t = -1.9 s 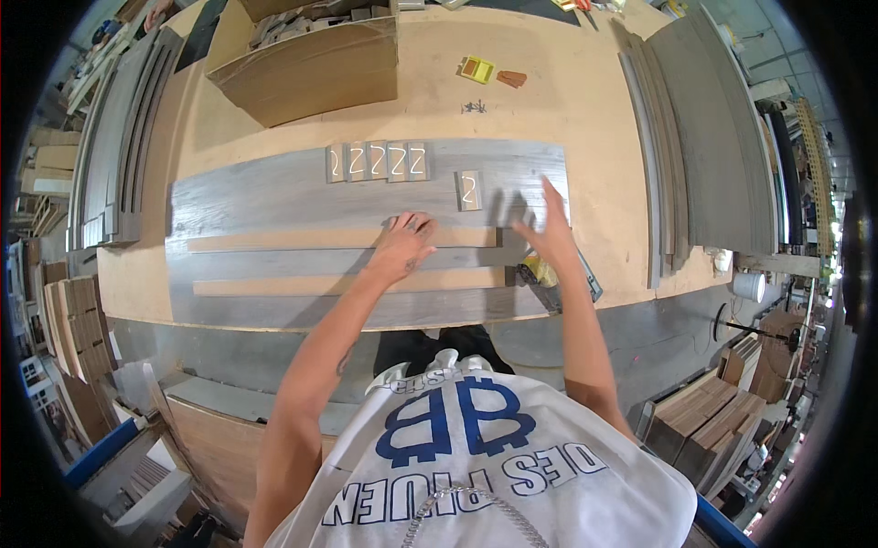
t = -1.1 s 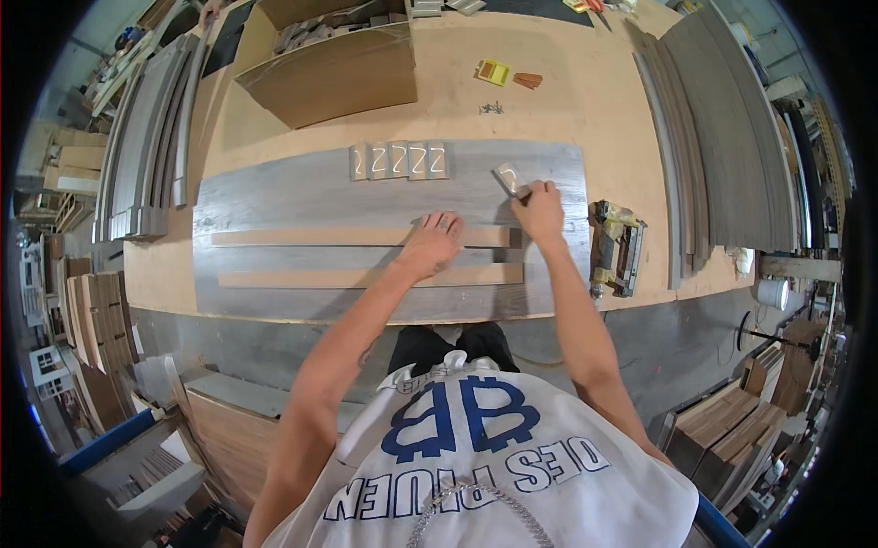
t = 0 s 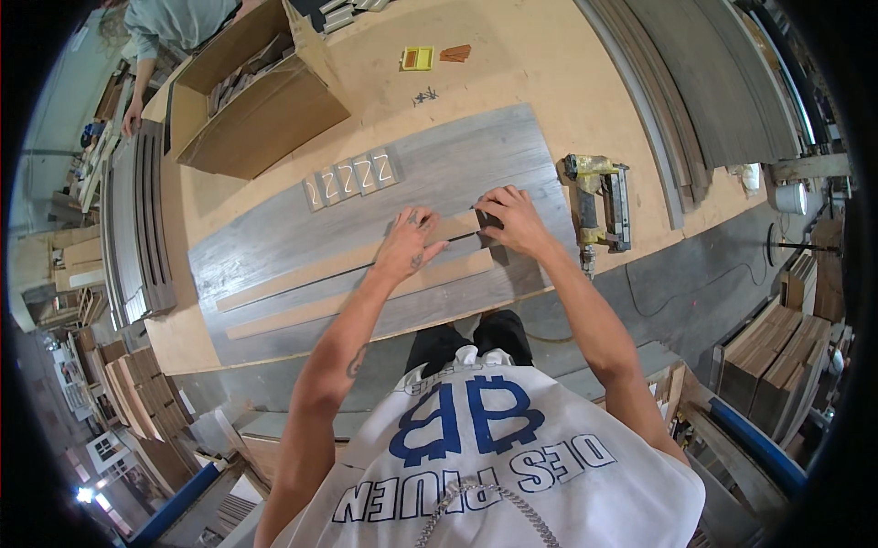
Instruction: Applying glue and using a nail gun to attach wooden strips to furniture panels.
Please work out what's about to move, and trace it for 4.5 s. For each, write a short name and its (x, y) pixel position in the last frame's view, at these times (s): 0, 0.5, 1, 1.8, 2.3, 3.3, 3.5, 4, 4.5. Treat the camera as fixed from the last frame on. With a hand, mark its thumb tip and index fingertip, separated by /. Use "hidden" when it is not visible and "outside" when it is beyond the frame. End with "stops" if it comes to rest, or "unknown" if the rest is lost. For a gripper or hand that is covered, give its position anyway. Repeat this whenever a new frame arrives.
yellow pneumatic nail gun: (597, 200) (597, 200) (597, 200) (597, 200) (597, 200) (597, 200) (596, 190) (510, 240) (506, 241)
left hand: (444, 245)/(436, 217) (445, 244)/(436, 218) (445, 245)/(437, 216) (462, 237)/(458, 209) (460, 239)/(456, 210) (468, 238)/(463, 210) (471, 239)/(465, 213) (473, 237)/(469, 214) (473, 237)/(473, 210)
right hand: (487, 234)/(479, 208) (488, 234)/(480, 208) (486, 232)/(477, 208) (476, 239)/(480, 216) (474, 237)/(475, 216) (557, 212)/(584, 192) (585, 196)/(612, 176) (515, 245)/(523, 255) (511, 242)/(521, 258)

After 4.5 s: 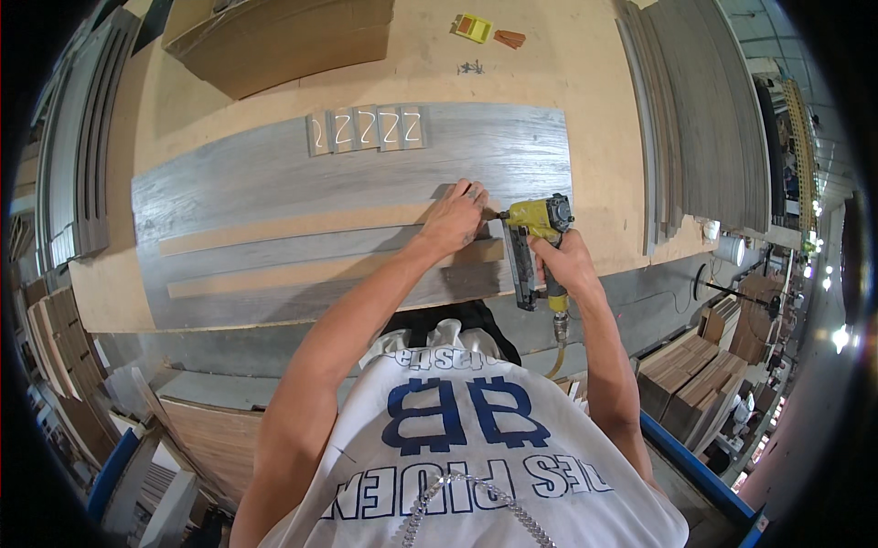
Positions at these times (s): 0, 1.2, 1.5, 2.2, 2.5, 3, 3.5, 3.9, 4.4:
yellow pneumatic nail gun: (538, 240) (532, 272) (520, 251) (506, 244) (506, 240) (508, 229) (574, 192) stops
long wooden strip: (322, 221) (328, 222) (325, 222) (321, 223) (320, 224) (318, 223) (332, 219) (319, 243) (225, 220)
long wooden strip: (331, 270) (331, 270) (331, 270) (331, 270) (331, 270) (331, 270) (333, 271) (306, 251) (221, 240)
left hand: (478, 222)/(483, 196) (459, 229)/(457, 197) (459, 227)/(458, 198) (456, 229)/(461, 198) (456, 229)/(461, 198) (458, 228)/(460, 200) (370, 266)/(367, 264) (344, 267)/(367, 262) (344, 259)/(335, 227)
right hand: (531, 239)/(535, 256) (526, 276)/(527, 282) (511, 257)/(514, 269) (497, 248)/(503, 264) (497, 246)/(505, 264) (496, 228)/(505, 245) (537, 207)/(547, 187) (462, 263)/(448, 225) (451, 310)/(454, 254)

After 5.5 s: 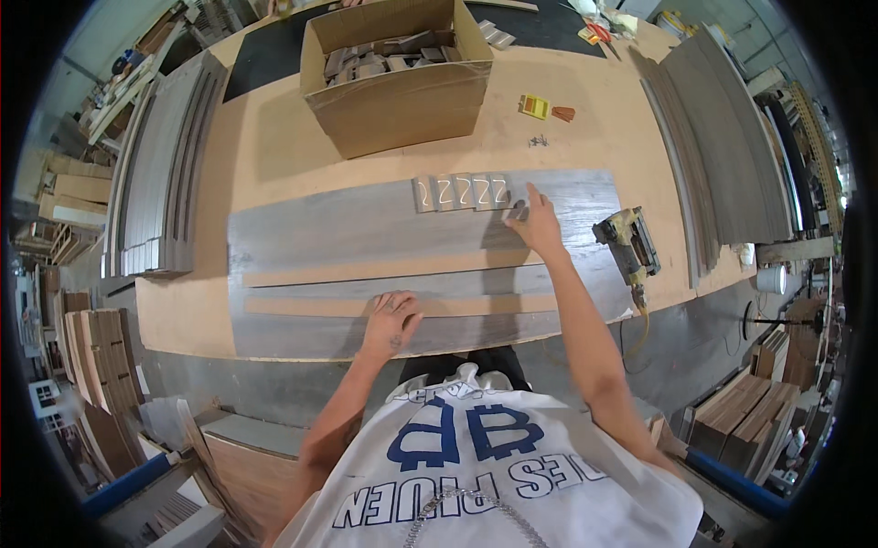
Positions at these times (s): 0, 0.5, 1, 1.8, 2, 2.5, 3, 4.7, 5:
long wooden strip: (409, 307) (403, 313) (423, 314) (435, 309) stops
small glued wooden end block: (499, 190) (502, 186) (565, 219) (564, 304) stops
left hand: (419, 320)/(416, 306) (429, 331)/(415, 306) (528, 326)/(526, 296) (527, 323)/(525, 294) (524, 319)/(525, 291) (524, 319)/(526, 293) (524, 318)/(521, 290) (533, 317)/(535, 291) (533, 318)/(535, 291)
right hand: (510, 216)/(528, 187) (503, 208)/(527, 176) (564, 236)/(578, 215) (560, 317)/(562, 294) (560, 316)/(561, 293) (556, 317)/(554, 293) (554, 317)/(553, 293) (547, 329)/(547, 302) (552, 328)/(551, 299)

